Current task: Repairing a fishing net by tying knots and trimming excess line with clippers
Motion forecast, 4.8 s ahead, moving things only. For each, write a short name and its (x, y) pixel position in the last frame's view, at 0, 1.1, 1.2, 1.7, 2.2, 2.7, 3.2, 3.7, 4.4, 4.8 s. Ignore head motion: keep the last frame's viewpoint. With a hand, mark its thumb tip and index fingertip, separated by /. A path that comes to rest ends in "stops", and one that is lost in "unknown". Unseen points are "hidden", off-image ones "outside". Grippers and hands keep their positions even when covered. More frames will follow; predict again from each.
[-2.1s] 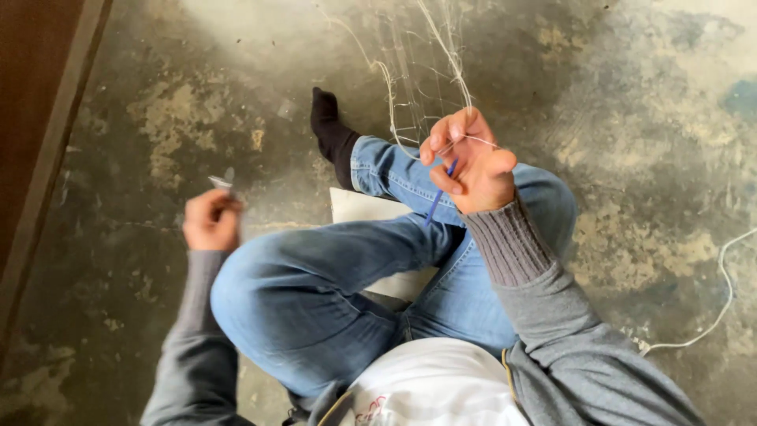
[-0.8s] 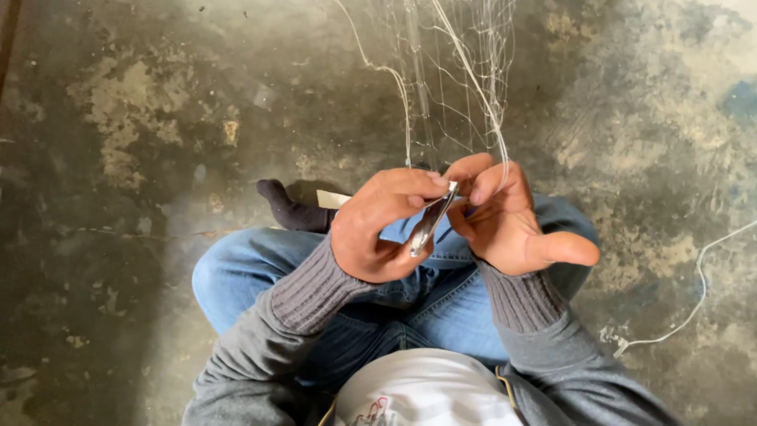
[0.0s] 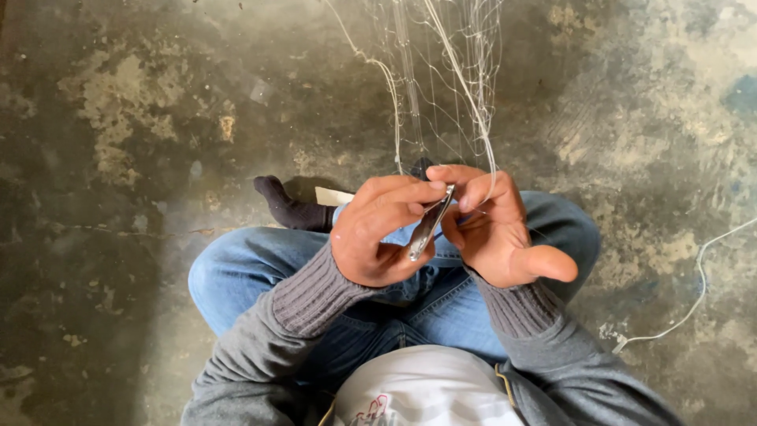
metal nail clippers: (431, 222) (351, 209) (353, 206) (375, 223) (273, 189) (185, 167) (192, 161) (278, 170) (297, 177) (321, 179)
blue netting needle: (461, 222) (478, 183) (461, 187) (408, 204) (232, 148) (102, 133) (126, 137) (232, 138) (258, 145) (292, 147)
fishing net with white edge cord: (444, 101) (446, 77) (440, 70) (430, 55) (335, 72) (295, 27) (337, 50) (404, 63) (436, 57) (471, 22)
left hand: (439, 235)/(424, 211) (360, 225)/(346, 193) (379, 215)/(365, 198) (416, 220)/(419, 220) (260, 167)/(278, 167) (151, 140)/(171, 144) (144, 140)/(156, 133) (247, 145)/(259, 139) (285, 157)/(297, 153) (305, 164)/(320, 164)
right hand: (556, 268)/(468, 206) (552, 134)/(493, 145) (534, 123)/(487, 138) (495, 112)/(478, 125) (418, 97)/(404, 79) outside (472, 15)/(472, 5) (553, 18)/(553, 5) outside outside

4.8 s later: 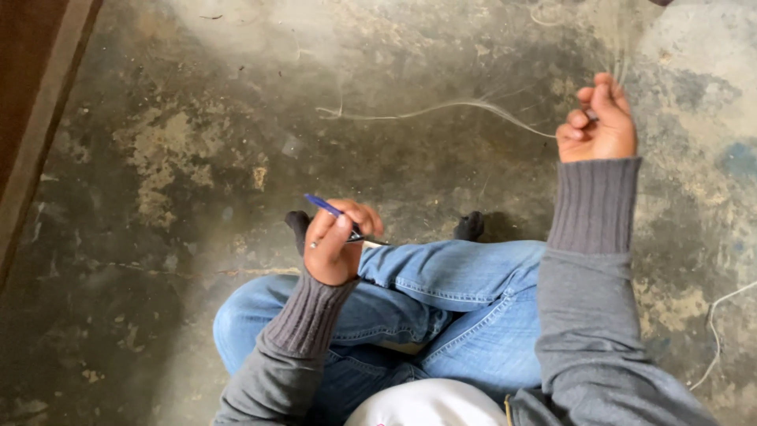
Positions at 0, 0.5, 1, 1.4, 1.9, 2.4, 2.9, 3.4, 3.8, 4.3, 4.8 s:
metal nail clippers: (355, 239) (367, 225) (348, 160) (424, 229) (314, 172) (253, 198) (280, 259) (314, 259) (289, 254) (254, 252) (247, 250)
blue netting needle: (331, 211) (348, 191) (311, 123) (445, 209) (269, 146) (192, 167) (231, 226) (288, 230) (239, 227) (199, 229) (191, 230)
fishing net with white edge cord: (485, 101) (519, 117) (475, 118) (440, 111) (474, 146) (420, 146) (371, 161) (329, 138) (326, 145) (351, 138) (332, 135)
left hand: (342, 226)/(355, 225) (360, 200)/(368, 201) (329, 130)/(342, 132) (460, 222)/(476, 219) (284, 148)/(294, 141) (216, 174)/(223, 170) (261, 234)/(273, 232) (300, 238)/(316, 233) (266, 239)/(281, 233) (219, 234)/(232, 230) (211, 234)/(223, 229)
right hand: (598, 85)/(602, 80) (739, 149)/(746, 122) outside (527, 161)/(501, 166) (692, 143)/(670, 145) outside (727, 82)/(712, 84) (499, 67)/(501, 78) (400, 35)/(399, 33) (614, 16)/(603, 15) (616, 51)/(608, 51)

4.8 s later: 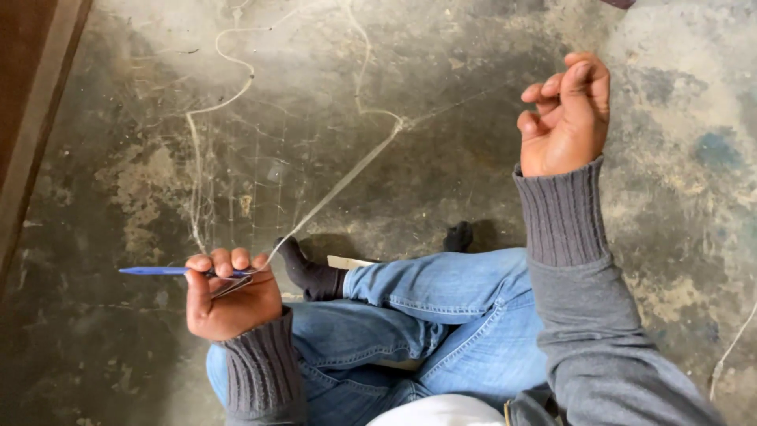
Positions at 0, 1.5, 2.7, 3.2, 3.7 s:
metal nail clippers: (232, 285) (270, 266) (206, 261) (281, 236) (389, 129)
blue netting needle: (173, 271) (271, 230) (159, 223) (238, 196) (369, 75)
fishing net with white edge cord: (307, 166) (327, 148) (238, 142) (328, 128) (502, 23)
left hand: (194, 273)/(206, 267) (298, 231)/(315, 231) (197, 244)/(212, 248) (263, 214)/(279, 212) (373, 91)/(390, 97)
right hand: (577, 63)/(570, 64) (356, 210)/(349, 220) outside/(262, 13) unknown

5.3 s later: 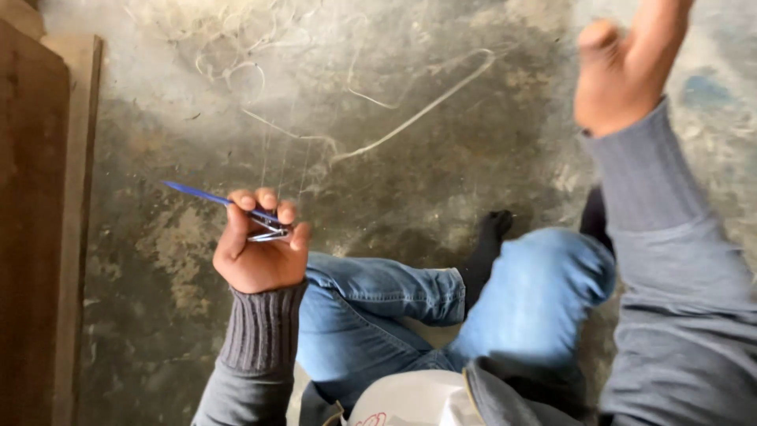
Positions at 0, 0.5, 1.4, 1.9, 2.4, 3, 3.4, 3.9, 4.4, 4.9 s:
metal nail clippers: (269, 234) (293, 212) (262, 264) (354, 330) (339, 310) (277, 310) hidden hidden hidden hidden
blue netting needle: (221, 201) (268, 146) (254, 222) (364, 307) (342, 291) (333, 301) stops
fishing net with white edge cord: (349, 124) (378, 89) (476, 94) (462, 120) (445, 133) (476, 96) (504, 84) (491, 91) (463, 93) (465, 74)
left hand: (238, 211)/(251, 208) (266, 194)/(278, 191) (261, 244)/(265, 239) (357, 326)/(355, 324) (342, 311)/(332, 302) (280, 314)/(281, 299) (392, 336)/(376, 309) (479, 202)/(456, 165) (534, 178)/(546, 171) (525, 197)/(541, 181)
right hand: (607, 29)/outside (495, 56)/(500, 34) (524, 132)/(525, 132) (501, 150)/(504, 150) (480, 164)/(480, 162) (523, 144)/(522, 143) (543, 130)/(543, 128) (542, 149)/(543, 149) (490, 161)/(492, 145) (646, 76)/(515, 38)

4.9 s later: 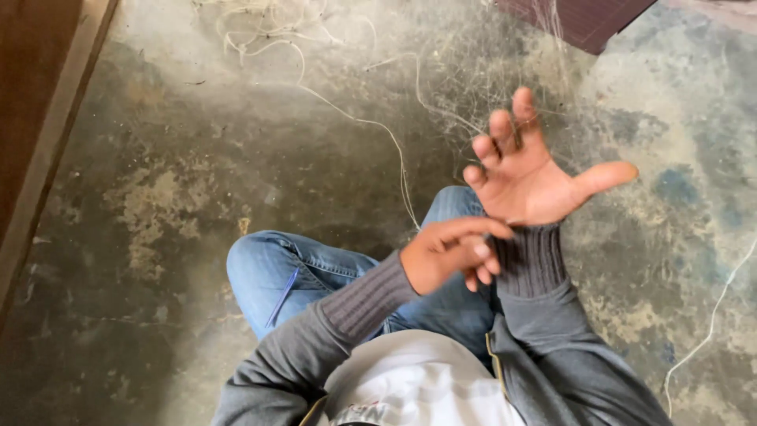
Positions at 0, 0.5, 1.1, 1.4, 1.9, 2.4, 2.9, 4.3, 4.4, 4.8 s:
fishing net with white edge cord: (461, 118) (489, 175) (444, 154) (464, 155) (454, 156) (469, 155) (465, 171) (476, 166) (480, 165) (473, 164)
left hand: (490, 251)/(510, 240) (407, 133)/(425, 131) (394, 209)/(391, 181) (414, 209)/(414, 197) (406, 232)/(400, 214) (418, 200)/(448, 180) (458, 226)/(462, 223) (459, 231)/(457, 230) (459, 232)/(456, 230) (451, 222)/(449, 220)
right hand: (628, 170)/(514, 99) (690, 184)/(625, 171) (585, 153)/(500, 147) (597, 181)/(482, 169) (584, 218)/(547, 209) (588, 240)/(501, 237) (611, 212)/(533, 207) (651, 220)/(565, 240) (658, 223)/(552, 208) (636, 215)/(566, 274)

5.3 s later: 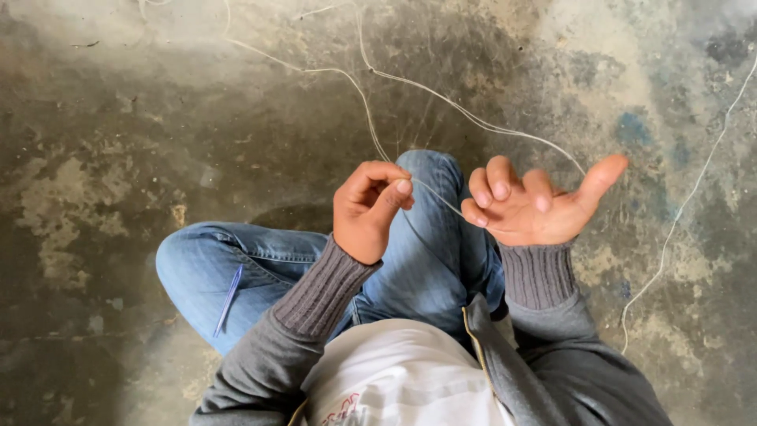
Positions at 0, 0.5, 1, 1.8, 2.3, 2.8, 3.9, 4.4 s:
fishing net with white edge cord: (426, 112) (434, 103) (419, 109) (423, 112) (393, 124) (405, 113) (438, 117) (446, 117)
left hand: (407, 181)/(404, 182) (406, 179)/(405, 178) (398, 171)/(398, 170) (443, 204)/(441, 188) (433, 197)/(430, 186) (404, 187)/(404, 178) (404, 154)/(415, 148) (443, 191)/(443, 179)
right hand: (622, 154)/(539, 197) (657, 176)/(556, 181) (633, 159)/(502, 154) (544, 168)/(507, 147) (485, 172)/(424, 172) (469, 162)/(455, 165) (497, 186)/(483, 188) (554, 168)/(531, 166)

